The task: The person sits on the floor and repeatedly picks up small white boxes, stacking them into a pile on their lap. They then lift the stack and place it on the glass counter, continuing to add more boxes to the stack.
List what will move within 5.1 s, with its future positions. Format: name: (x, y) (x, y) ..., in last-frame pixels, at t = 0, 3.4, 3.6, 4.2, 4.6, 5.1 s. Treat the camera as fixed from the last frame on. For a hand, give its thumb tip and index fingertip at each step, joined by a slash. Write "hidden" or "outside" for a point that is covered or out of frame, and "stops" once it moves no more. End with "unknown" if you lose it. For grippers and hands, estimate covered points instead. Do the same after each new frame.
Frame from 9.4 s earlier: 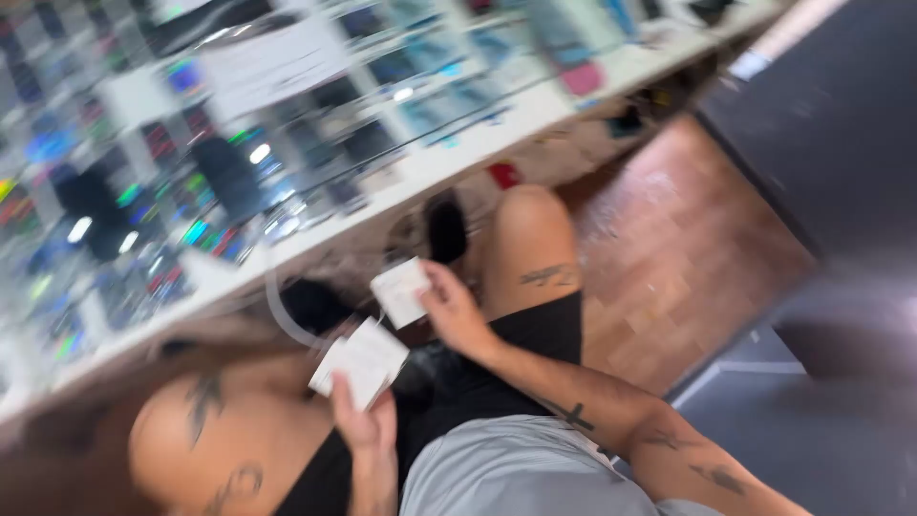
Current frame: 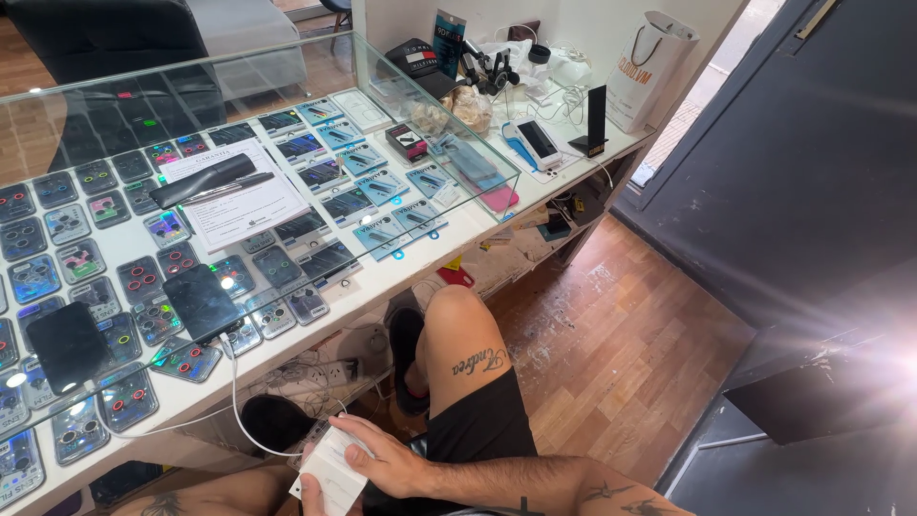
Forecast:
right hand: (349, 451)/(333, 422) (345, 485)/(330, 426) (341, 476)/(335, 427) (358, 441)/(356, 422) (385, 418)/(381, 380) (368, 436)/(358, 408)

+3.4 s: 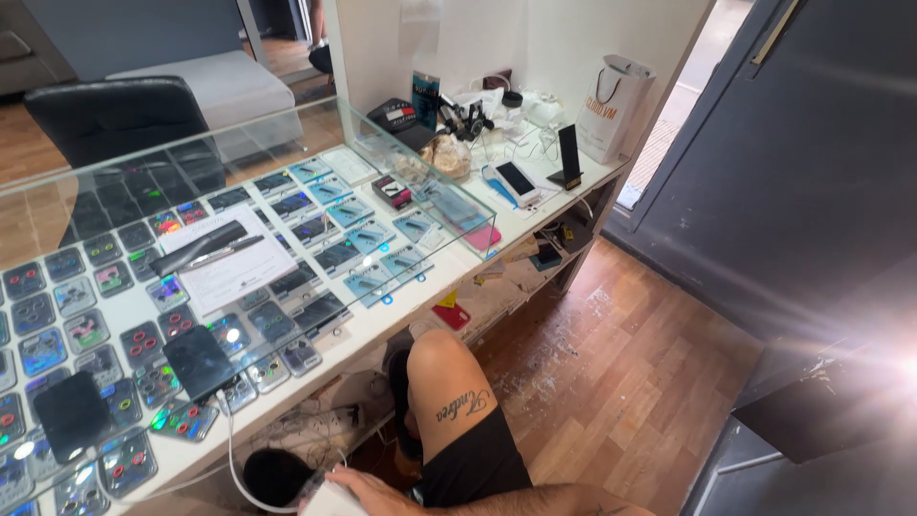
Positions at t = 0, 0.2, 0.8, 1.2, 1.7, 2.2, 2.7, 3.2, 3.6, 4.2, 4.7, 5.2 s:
stack of small white boxes: (332, 502) (326, 514) (339, 503) (339, 513) (345, 512) outside outside outside outside (328, 515) (345, 513) outside
small white box: hidden hidden hidden (370, 450) (374, 447) (378, 443) (383, 440) (383, 438) (383, 437) (383, 435) hidden hidden
right hand: outside/(326, 471) outside/(332, 472) (355, 485)/(353, 465) (382, 460)/(377, 421) (365, 479)/(355, 451) outside/(347, 480) (389, 441)/(390, 421) (364, 485)/(353, 458) outside/(343, 474) (394, 435)/(394, 410) (373, 471)/(361, 451) outside/(342, 474)

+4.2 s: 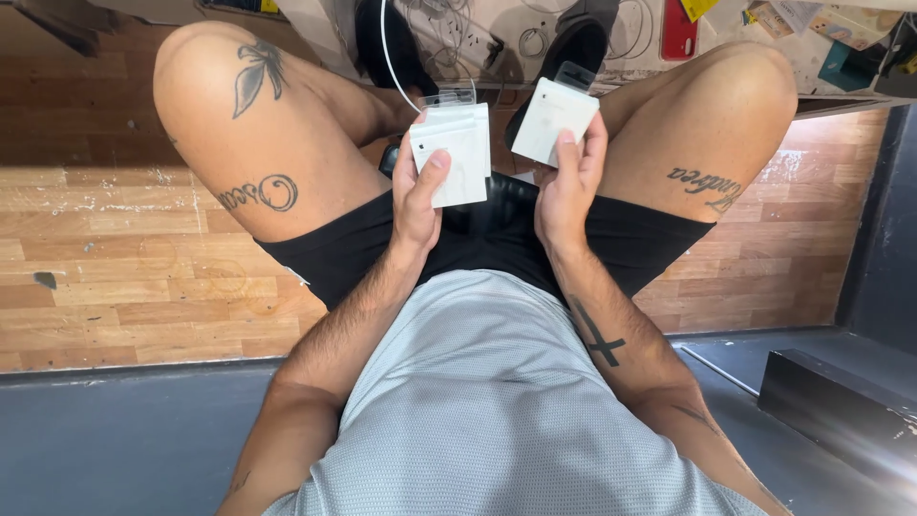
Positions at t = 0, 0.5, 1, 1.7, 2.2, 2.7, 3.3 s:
stack of small white boxes: (453, 155) (468, 168) (457, 159) (454, 156) (466, 164) (456, 159) (465, 175)
small white box: (555, 123) hidden hidden (533, 124) hidden hidden hidden
left hand: (442, 151)/(424, 113) (458, 165)/(445, 114) (463, 158)/(424, 107) (443, 155)/(428, 112) (457, 162)/(440, 112) (454, 157)/(423, 113) (456, 163)/(431, 122)
right hand: (569, 136)/(588, 107) (520, 153)/(516, 118) (468, 186)/(495, 130) (548, 141)/(566, 107) (510, 156)/(510, 115) (473, 190)/(491, 121) (472, 202)/(496, 129)

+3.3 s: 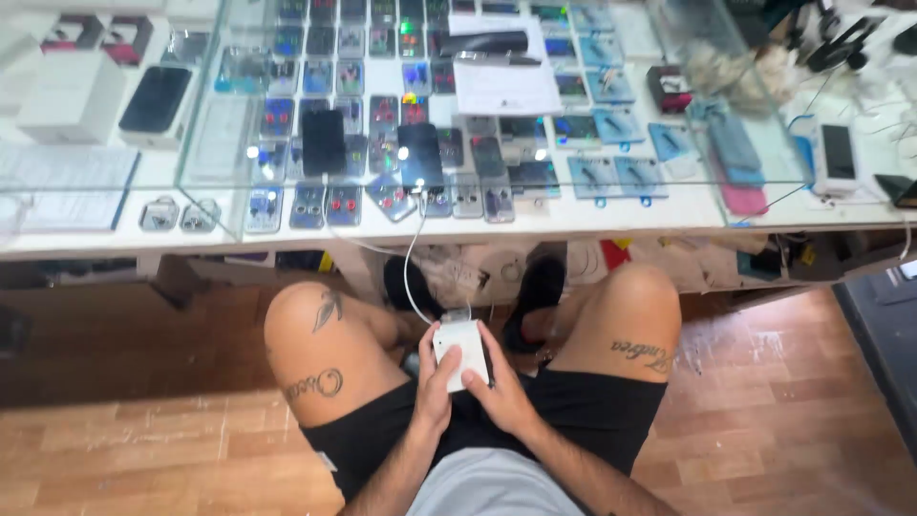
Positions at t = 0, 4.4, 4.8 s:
stack of small white boxes: (461, 354) (466, 327) (469, 330)
right hand: (465, 370)/(479, 320) (474, 334)/(472, 311) (477, 335)/(479, 309)

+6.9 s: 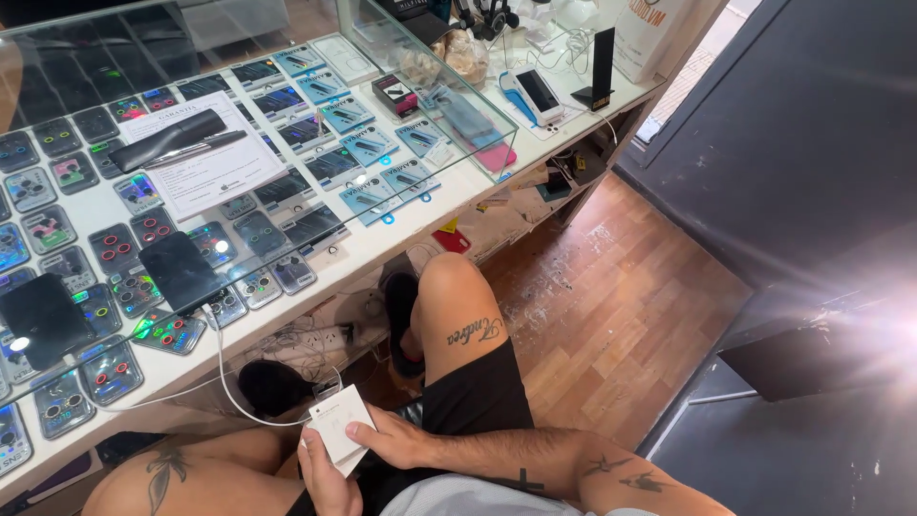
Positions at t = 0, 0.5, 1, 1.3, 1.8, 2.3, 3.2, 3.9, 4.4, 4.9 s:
stack of small white boxes: (341, 430) (330, 436) (342, 435) (342, 431) (340, 433) (333, 436) (334, 428) (332, 413) (330, 434) (335, 439)
left hand: (304, 432)/(323, 412) (284, 452)/(310, 411) (300, 445)/(315, 415) (301, 436)/(313, 414) (302, 435)/(306, 412) (322, 436)/(312, 414) unknown
right hand: (350, 427)/(339, 419) (367, 394)/(364, 362) (356, 409)/(355, 381) (354, 411)/(351, 384) (353, 412)/(353, 386) (351, 413)/(348, 390) (348, 421)/(340, 388) (343, 401)/(335, 386) (345, 422)/(334, 391) (345, 431)/(330, 397)

